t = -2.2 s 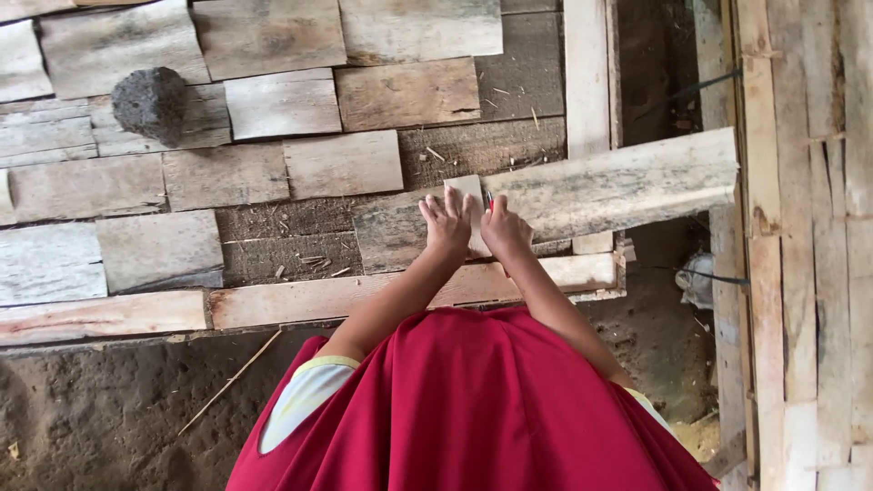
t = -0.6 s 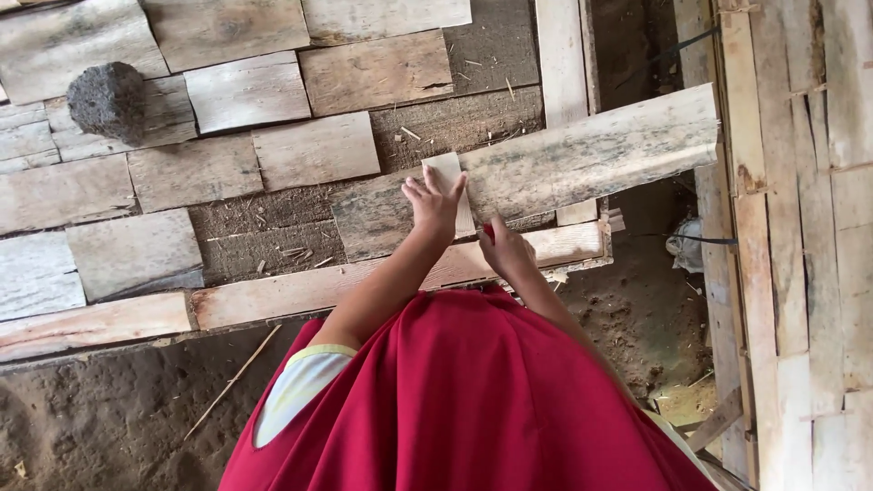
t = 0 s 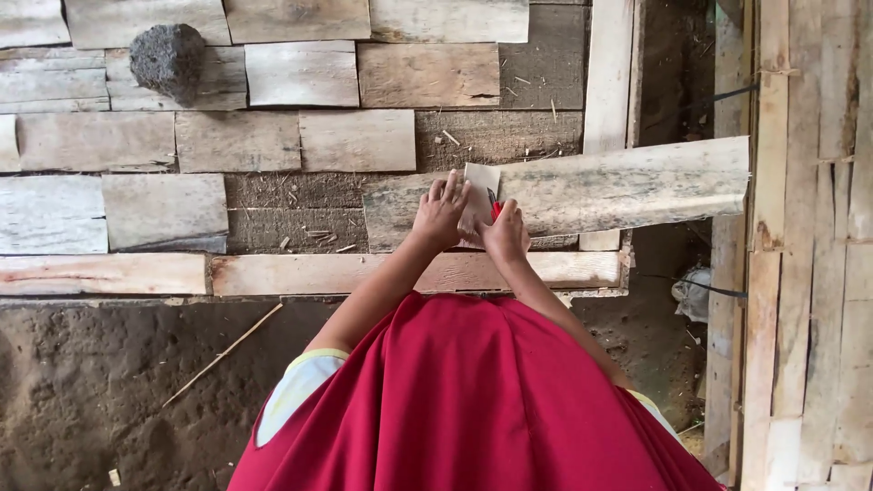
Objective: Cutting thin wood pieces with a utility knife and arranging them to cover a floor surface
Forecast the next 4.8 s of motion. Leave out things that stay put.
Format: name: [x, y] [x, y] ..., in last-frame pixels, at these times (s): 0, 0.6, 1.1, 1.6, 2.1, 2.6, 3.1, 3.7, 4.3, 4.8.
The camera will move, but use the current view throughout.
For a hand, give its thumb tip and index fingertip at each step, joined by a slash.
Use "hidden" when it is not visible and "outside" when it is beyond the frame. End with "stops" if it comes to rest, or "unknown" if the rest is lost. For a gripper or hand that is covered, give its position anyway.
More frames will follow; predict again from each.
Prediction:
red utility knife: [496, 209] [567, 193] [512, 200] [516, 203] [514, 221] [505, 237] [545, 234] [541, 237] [548, 240] [554, 243]
small pale wood block: [479, 200] [555, 192] [540, 220] stops
short dark-stained wood piece: [420, 218] [420, 218] [427, 210] [433, 211] [428, 208] [437, 147] [443, 206] [441, 213] [459, 180] [483, 188]
left hand: [465, 237]/[468, 185] [444, 221]/[457, 174] [454, 195]/[466, 171] [468, 190]/[469, 178] [442, 187]/[458, 150] [421, 162]/[406, 137] [430, 178]/[429, 168] [427, 184]/[429, 174] [383, 189]/[397, 167] [462, 199]/[457, 216]
right hand: [475, 220]/[499, 209] [550, 203]/[566, 194] [505, 217]/[512, 196] [509, 219]/[514, 203] [490, 208]/[497, 199] [491, 207]/[503, 211] [528, 197]/[519, 187] [519, 203]/[511, 198] [549, 195]/[543, 190] [552, 184]/[556, 177]

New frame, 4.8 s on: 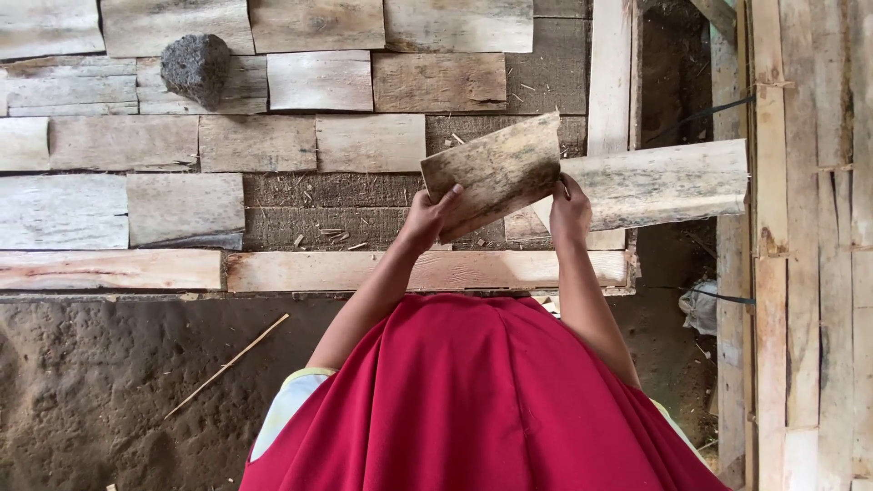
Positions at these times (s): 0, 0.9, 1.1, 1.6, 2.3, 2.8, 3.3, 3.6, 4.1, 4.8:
red utility knife: [561, 233] [572, 238] [583, 206] [497, 219] [387, 225] [380, 222] [377, 199] stops
short dark-stained wood piece: [492, 175] [464, 162] [472, 181] [415, 188] [319, 210] [313, 207] stops
left hand: [474, 181]/[469, 199] [427, 168]/[426, 180] [436, 177]/[432, 190] [325, 200]/[322, 182] [320, 252]/[311, 221] [314, 246]/[305, 213] [313, 242]/[304, 209] [310, 240]/[301, 207] stops
right hand: [559, 178]/[562, 171] [561, 169]/[560, 171] [559, 171]/[567, 175] [475, 193]/[486, 188] [363, 203]/[377, 196] [355, 201]/[369, 192] stops

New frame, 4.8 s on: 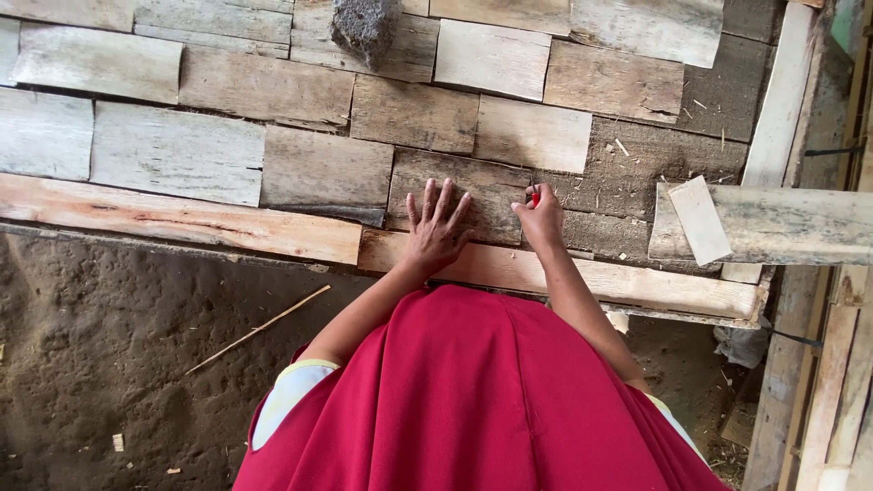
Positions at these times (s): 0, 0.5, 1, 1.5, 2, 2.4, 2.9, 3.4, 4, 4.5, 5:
red utility knife: [535, 198] [599, 215] [731, 264] [768, 236] [772, 221] [739, 202] [789, 233] stops
small pale wood block: [700, 220] [700, 220] [693, 219] [742, 202] [735, 193] [707, 174] [717, 168] stops
long thin wood strip: [767, 225] [767, 225] [767, 225] [770, 229] [695, 248] [660, 229] [646, 230] [640, 231] stops
left hand: [473, 235]/[469, 198] [543, 245]/[557, 219] [643, 238]/[641, 218] [685, 217]/[677, 211] [586, 201]/[582, 192] [548, 198]/[543, 192] [568, 219]/[556, 186] [638, 262]/[635, 209] [629, 254]/[625, 205] stops
right hand: [513, 207]/[525, 195] [592, 214]/[594, 207] [705, 250]/[741, 227] [746, 232]/[769, 225] [754, 224]/[761, 214] [718, 210]/[734, 200] [772, 236]/[794, 234] [764, 239]/[784, 234] [755, 235]/[774, 236] stops

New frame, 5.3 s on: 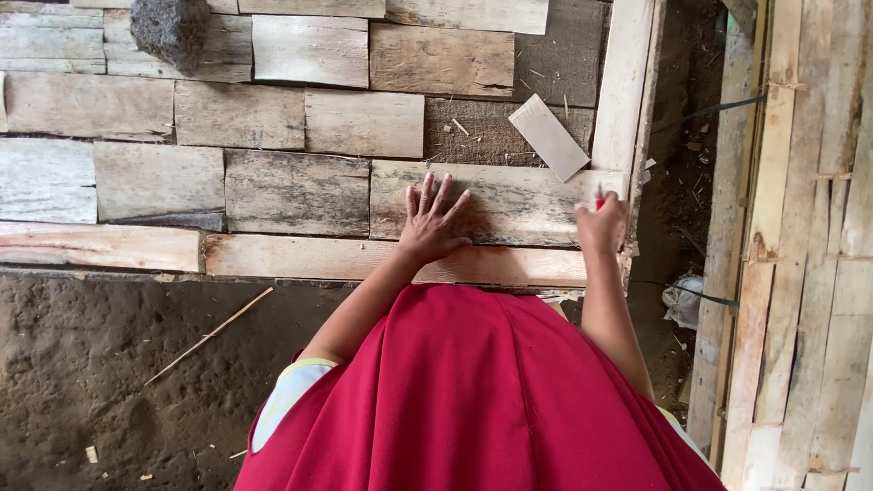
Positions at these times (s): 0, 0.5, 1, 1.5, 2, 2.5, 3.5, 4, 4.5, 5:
red utility knife: [599, 202] [514, 231] [505, 235] [528, 222] [568, 180] [590, 228] [574, 244] [636, 229] [591, 234] [587, 237]
small pale wood block: [548, 138] [548, 138] [548, 138] [548, 138] [542, 139] [586, 193] [572, 201] stops
left hand: [468, 245]/[468, 192] [468, 247]/[471, 192] [467, 244]/[485, 199] [472, 236]/[483, 199] [481, 241]/[509, 203] [514, 237]/[534, 189] [558, 232]/[569, 198] [564, 241]/[575, 203] stops
right hand: [581, 213]/[595, 203] [506, 231]/[510, 221] [500, 244]/[507, 218] [519, 229]/[521, 225] [549, 183]/[564, 162] [571, 230]/[598, 213] [552, 238]/[584, 220] [617, 242]/[631, 227] [578, 245]/[585, 225] [574, 244]/[582, 223]

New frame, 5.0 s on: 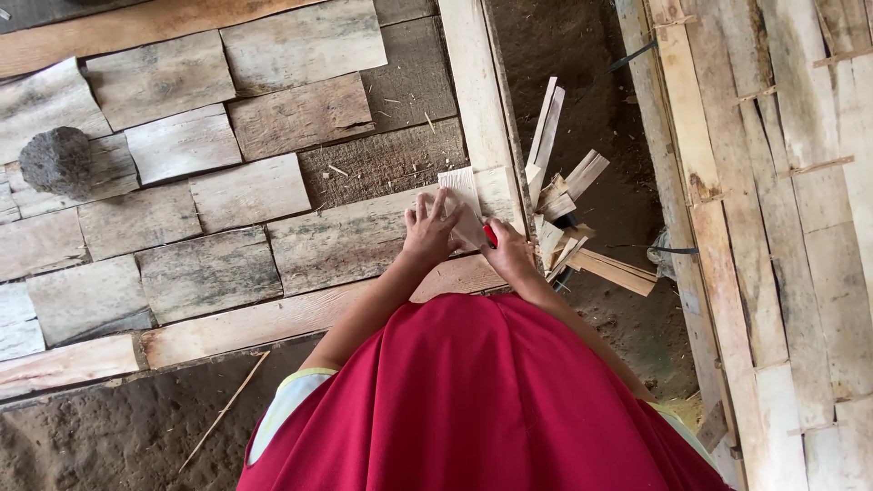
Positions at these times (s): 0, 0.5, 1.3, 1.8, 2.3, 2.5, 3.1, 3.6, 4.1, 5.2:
red utility knife: [490, 235] [488, 237] [521, 218] [498, 202] [477, 187] [477, 187] [484, 232] [488, 207] [475, 183] [497, 240]
right hand: [479, 245]/[481, 222] [480, 246]/[481, 222] [509, 217]/[517, 202] [482, 211]/[494, 204] [469, 206]/[481, 195] [462, 204]/[482, 195] [484, 254]/[490, 245] [480, 223]/[490, 216] [459, 201]/[482, 193] [487, 257]/[497, 247]

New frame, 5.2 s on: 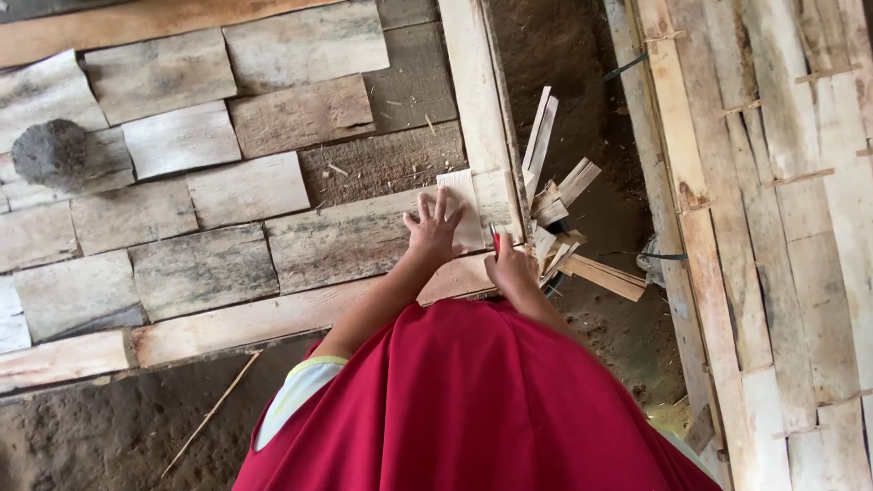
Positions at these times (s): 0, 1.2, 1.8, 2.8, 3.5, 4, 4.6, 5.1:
red utility knife: [496, 241] [473, 182] [479, 192] [480, 209] [489, 244] [484, 216] [482, 213] [485, 234]
right hand: [487, 258]/[496, 249] [461, 212]/[461, 170] [479, 199]/[487, 191] [479, 225]/[483, 220] [488, 262]/[494, 255] [479, 229]/[485, 222] [478, 230]/[483, 225] [487, 247]/[489, 244]

